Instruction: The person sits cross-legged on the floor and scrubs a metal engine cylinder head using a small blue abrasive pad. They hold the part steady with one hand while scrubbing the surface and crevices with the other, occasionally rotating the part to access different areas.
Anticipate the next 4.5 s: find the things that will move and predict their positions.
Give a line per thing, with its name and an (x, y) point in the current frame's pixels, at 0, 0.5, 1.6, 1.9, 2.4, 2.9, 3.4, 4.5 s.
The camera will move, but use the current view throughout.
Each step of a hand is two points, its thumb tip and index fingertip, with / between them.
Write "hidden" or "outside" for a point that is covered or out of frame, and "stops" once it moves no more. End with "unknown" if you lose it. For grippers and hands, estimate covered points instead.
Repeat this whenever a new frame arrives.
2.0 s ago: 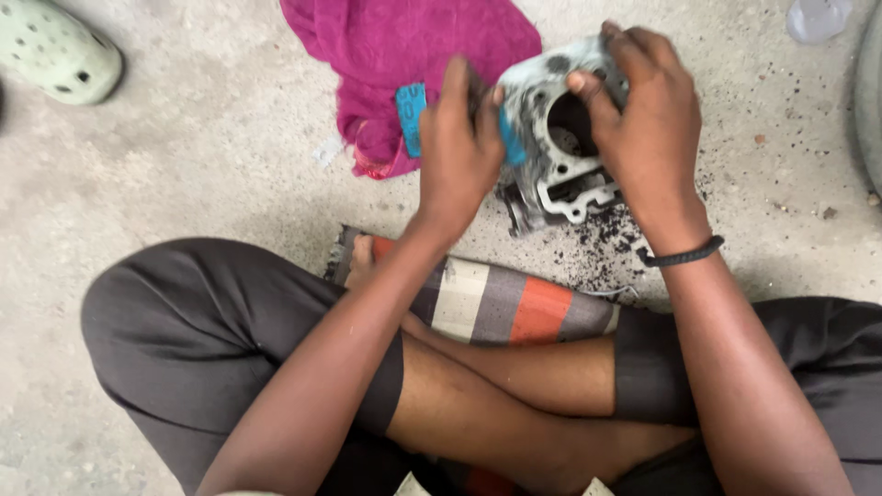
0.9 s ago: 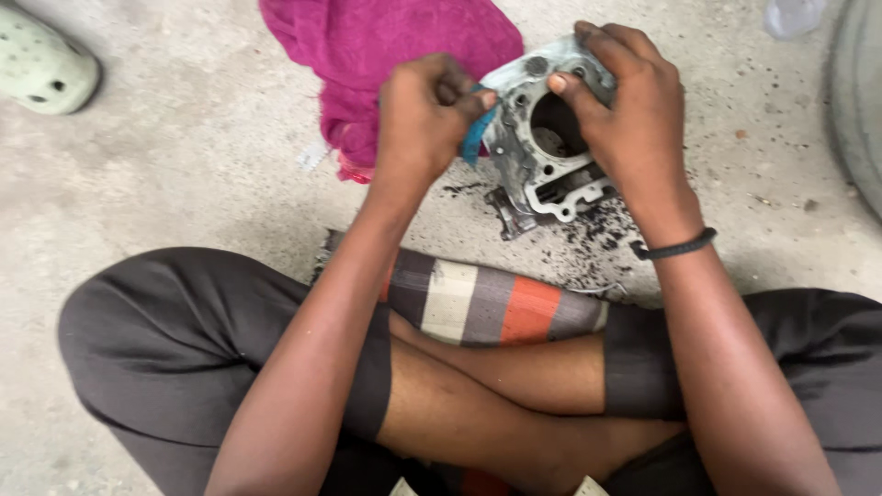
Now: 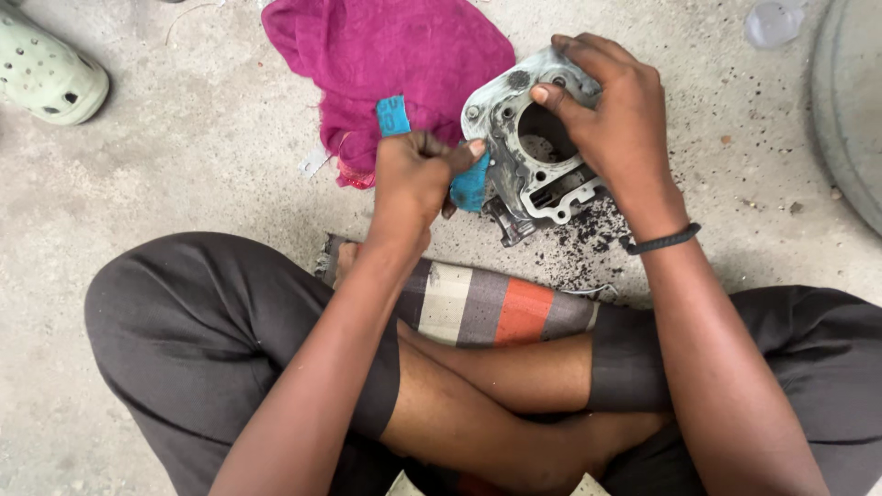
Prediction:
small blue abrasive pad: (470, 180) (472, 158) (464, 144) (466, 126) (471, 146) (473, 148) (474, 184) (407, 61)
left hand: (482, 138)/(458, 154) (476, 122)/(448, 146) (435, 117)/(436, 122) (464, 97)/(452, 98) (470, 88)/(455, 92) (467, 101)/(452, 102) (459, 123)/(455, 117) (397, 65)/(395, 61)

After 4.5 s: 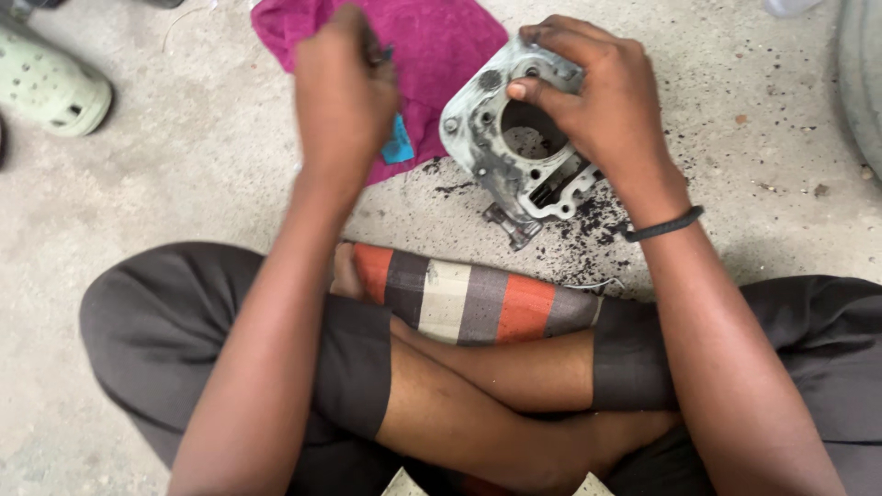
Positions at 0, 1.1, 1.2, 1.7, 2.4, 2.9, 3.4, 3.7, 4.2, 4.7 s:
small blue abrasive pad: (384, 55) hidden hidden hidden (401, 95) (427, 148) (432, 152) (400, 147) (456, 138) (447, 118)
left hand: (376, 60)/(372, 56) (449, 131)/(455, 126) (451, 131)/(457, 126) (434, 147)/(444, 138) (403, 81)/(382, 84) (435, 130)/(424, 124) (438, 131)/(426, 136) (414, 129)/(391, 105) (442, 136)/(451, 118) (445, 127)/(445, 121)
right hand: (509, 92)/(522, 38) (509, 96)/(532, 42) (507, 95)/(539, 20) (511, 94)/outside (522, 78)/(540, 31) (521, 70)/(546, 26) (486, 155)/(512, 34) (480, 145)/(504, 58) (481, 112)/(505, 73) (484, 109)/(509, 77)

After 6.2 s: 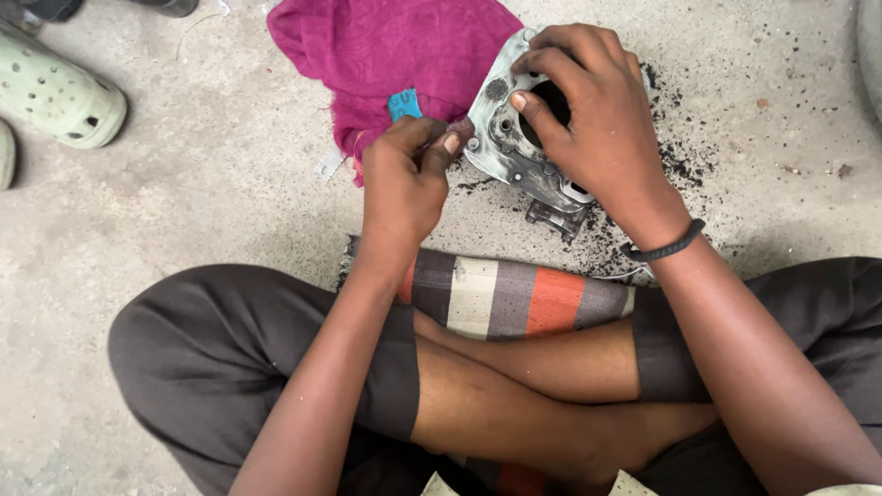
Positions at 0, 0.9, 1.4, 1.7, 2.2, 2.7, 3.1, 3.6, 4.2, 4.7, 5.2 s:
small blue abrasive pad: (459, 132) (456, 132) (458, 131) (471, 113) (467, 124) (438, 125) (449, 137) (494, 130) (481, 137) hidden hidden
left hand: (453, 132)/(458, 121) (448, 128)/(448, 139) (448, 129)/(448, 138) (460, 117)/(458, 121) (456, 124)/(455, 132) (438, 129)/(448, 140) (473, 147)/(450, 113) (481, 140)/(477, 136) (467, 151)/(473, 141) (461, 168)/(481, 137) (477, 158)/(491, 139)
right hand: (520, 101)/(530, 78) (528, 94)/(538, 72) (530, 93)/(535, 70) (532, 91)/(537, 68) (526, 92)/(536, 68) (533, 90)/(538, 68) (537, 89)/(542, 68) (534, 89)/(541, 66) (537, 88)/(536, 59) (529, 90)/(531, 63) (522, 96)/(525, 66)

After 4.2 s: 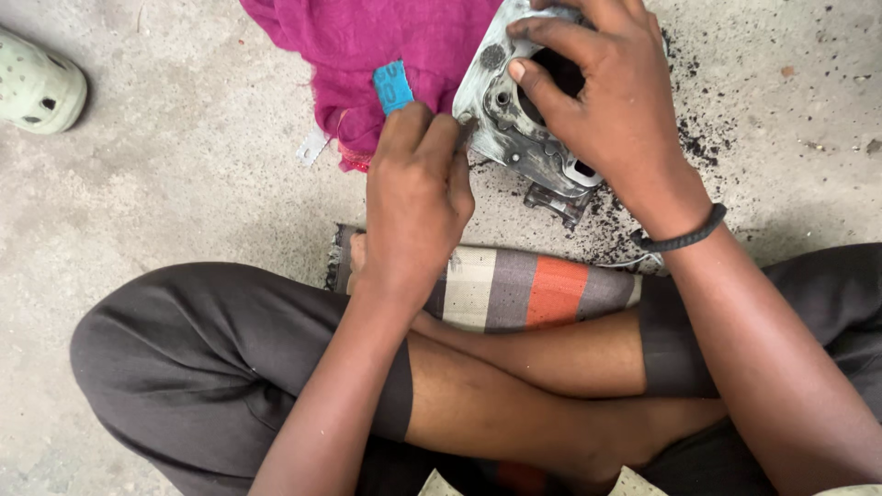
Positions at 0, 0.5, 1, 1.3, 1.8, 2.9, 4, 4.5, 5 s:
small blue abrasive pad: (467, 128) hidden hidden hidden (445, 123) (461, 138) (457, 128) (456, 137) (345, 101)
left hand: (453, 144)/(459, 133) (448, 162)/(468, 129) (465, 151)/(480, 129) (373, 150)/(378, 135) (431, 134)/(440, 112) (437, 151)/(448, 129) (441, 126)/(448, 125) (441, 136)/(436, 138) (345, 95)/(342, 102)
right hand: (528, 72)/(526, 39) (520, 74)/(521, 43) (512, 81)/(514, 47) (502, 89)/(511, 55) (497, 85)/(505, 49) (481, 152)/(482, 126) (486, 104)/(491, 97) (507, 69)/(499, 65) (511, 74)/(501, 69)

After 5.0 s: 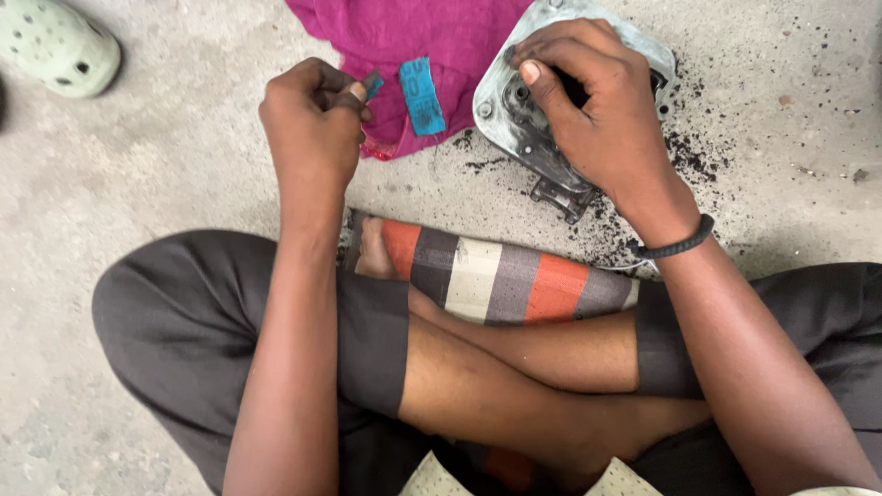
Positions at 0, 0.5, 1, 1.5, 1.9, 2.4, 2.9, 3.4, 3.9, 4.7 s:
metal engine cylinder head: (565, 99) (556, 100) (556, 98) (556, 101) (557, 108) (561, 130) (562, 128) (576, 124) (570, 133) (588, 120)
small blue abrasive pad: (371, 87) (461, 116) (460, 106) (463, 106) (459, 98) (475, 98) (452, 94) (470, 103) (490, 113) (363, 103)
left hand: (371, 82)/(368, 88) (455, 124)/(452, 114) (464, 106)/(455, 125) (461, 109)/(452, 128) (456, 103)/(450, 115) (474, 102)/(464, 114) (461, 104)/(451, 105) (444, 106)/(452, 98) (489, 122)/(479, 117) (376, 107)/(368, 102)
right hand: (532, 70)/(523, 65) (524, 63)/(522, 63) (521, 60)/(521, 62) (580, 21)/(598, 2) (587, 39)/(609, 8) (608, 12)/(606, 44) (610, 11)/(614, 33) (623, 9)/(624, 15) (597, 13)/(610, 29) outside/(626, 20)

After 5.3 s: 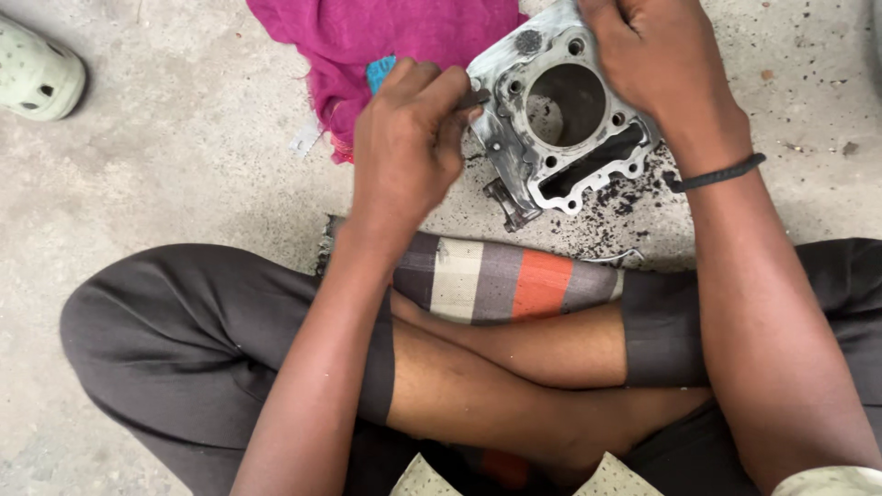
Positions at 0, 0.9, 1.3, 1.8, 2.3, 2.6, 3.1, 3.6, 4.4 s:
metal engine cylinder head: (560, 113) (547, 111) (549, 111) (544, 109) (546, 109) (544, 107) (546, 107) (541, 100) (541, 97)
small blue abrasive pad: (473, 99) (444, 63) (456, 91) (470, 125) (468, 127) (443, 97) (454, 129) (462, 147) (464, 141)
left hand: (460, 106)/(457, 98) (438, 55)/(428, 72) (469, 108)/(460, 113) (477, 132)/(463, 136) (478, 132)/(468, 129) (457, 99)/(441, 107) (464, 138)/(445, 142) (469, 156)/(452, 159) (469, 149)/(453, 155)
right hand: outside/(600, 15) outside/(593, 32) outside/(601, 43) outside/(596, 46) outside/(601, 47) outside/(601, 54) outside/(593, 33) outside/(593, 12) outside/(593, 14)

